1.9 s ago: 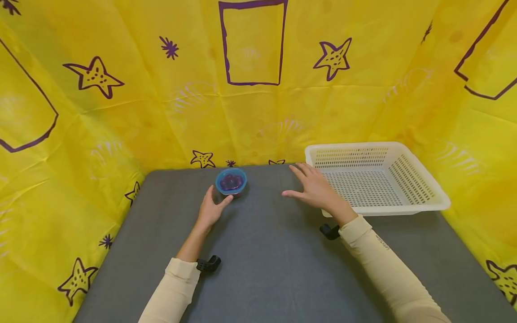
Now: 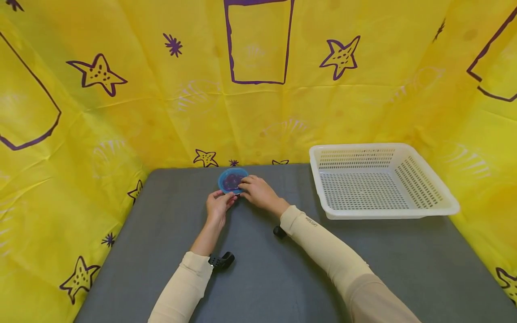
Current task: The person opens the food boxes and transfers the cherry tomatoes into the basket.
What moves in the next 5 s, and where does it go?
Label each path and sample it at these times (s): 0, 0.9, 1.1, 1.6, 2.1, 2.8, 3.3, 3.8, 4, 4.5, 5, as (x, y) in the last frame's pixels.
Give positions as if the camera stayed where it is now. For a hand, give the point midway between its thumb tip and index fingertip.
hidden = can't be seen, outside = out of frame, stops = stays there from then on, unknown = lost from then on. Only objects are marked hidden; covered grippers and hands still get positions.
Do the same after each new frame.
round blue plastic lid: (233, 180) (233, 180) (233, 179) (233, 179) (233, 177) (233, 175) (236, 170) (247, 171) (250, 178) (260, 194) (265, 208)
right hand: (236, 192) (236, 193) (237, 193) (235, 190) (235, 188) (238, 181) (240, 170) (251, 167) (254, 171) (262, 182) (267, 192)

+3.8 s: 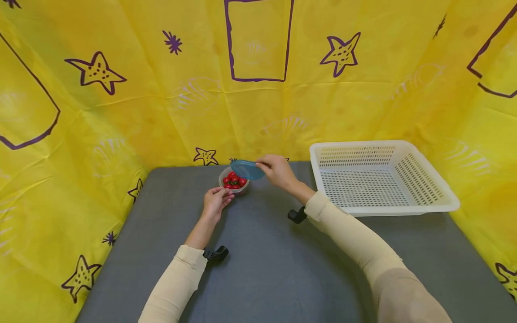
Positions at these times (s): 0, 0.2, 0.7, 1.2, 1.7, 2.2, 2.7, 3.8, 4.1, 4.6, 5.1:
round blue plastic lid: (247, 170) (251, 176) (261, 192) (265, 206) (274, 220) (279, 222) stops
right hand: (251, 165) (255, 169) (263, 180) (268, 190) (275, 202) (284, 207) (284, 208) (280, 206) (278, 203) (276, 185) (265, 174)

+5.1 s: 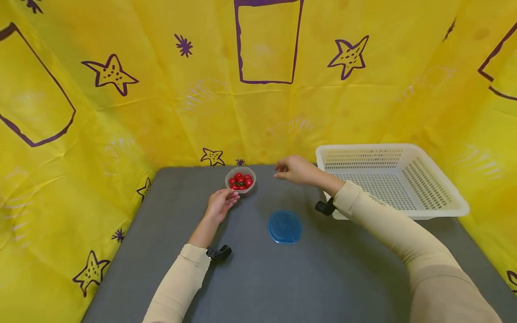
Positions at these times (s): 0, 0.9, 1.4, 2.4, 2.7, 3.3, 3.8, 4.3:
right hand: (271, 175) (249, 174) (246, 181) (242, 185) (242, 186) (240, 181) (243, 178) (246, 172)

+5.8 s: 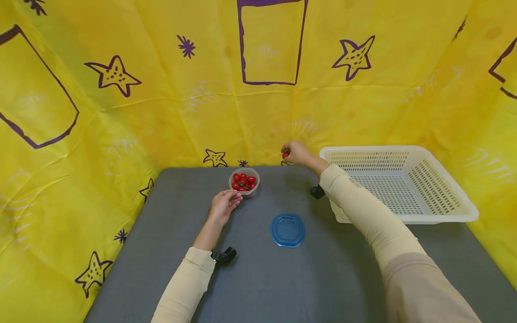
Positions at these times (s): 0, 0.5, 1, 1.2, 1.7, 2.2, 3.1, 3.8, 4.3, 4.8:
red cherry tomato: (285, 154) (306, 150) (322, 150) (327, 154) (335, 169) (333, 175) stops
right hand: (281, 155) (301, 151) (321, 151) (326, 154) (330, 167) (329, 174) (331, 170) (318, 152) (293, 155) (269, 164)

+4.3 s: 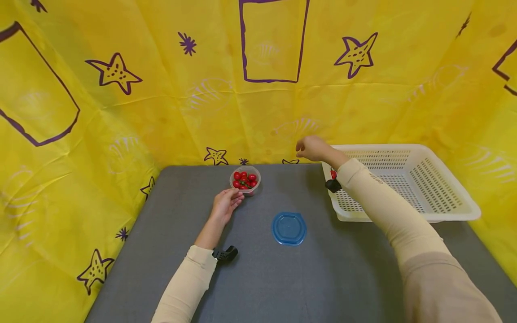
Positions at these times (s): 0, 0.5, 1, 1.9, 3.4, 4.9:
red cherry tomato: hidden hidden hidden (245, 181) (248, 178) (281, 149)
right hand: (295, 154) (270, 163) (251, 173) (239, 184) (242, 181) (275, 154)

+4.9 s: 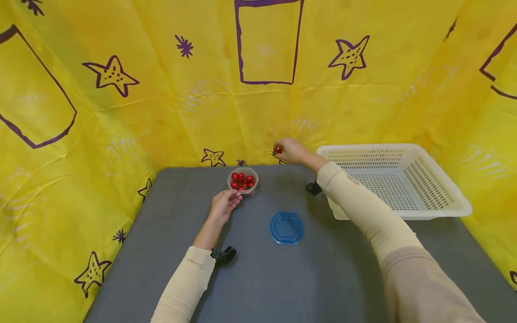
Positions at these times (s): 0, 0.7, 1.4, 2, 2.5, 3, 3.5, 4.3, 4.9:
red cherry tomato: (278, 150) (302, 138) (328, 138) (338, 150) (338, 163) (339, 172) stops
right hand: (272, 154) (295, 143) (322, 142) (333, 155) (335, 166) (336, 174) (338, 173) (335, 156) (315, 152)

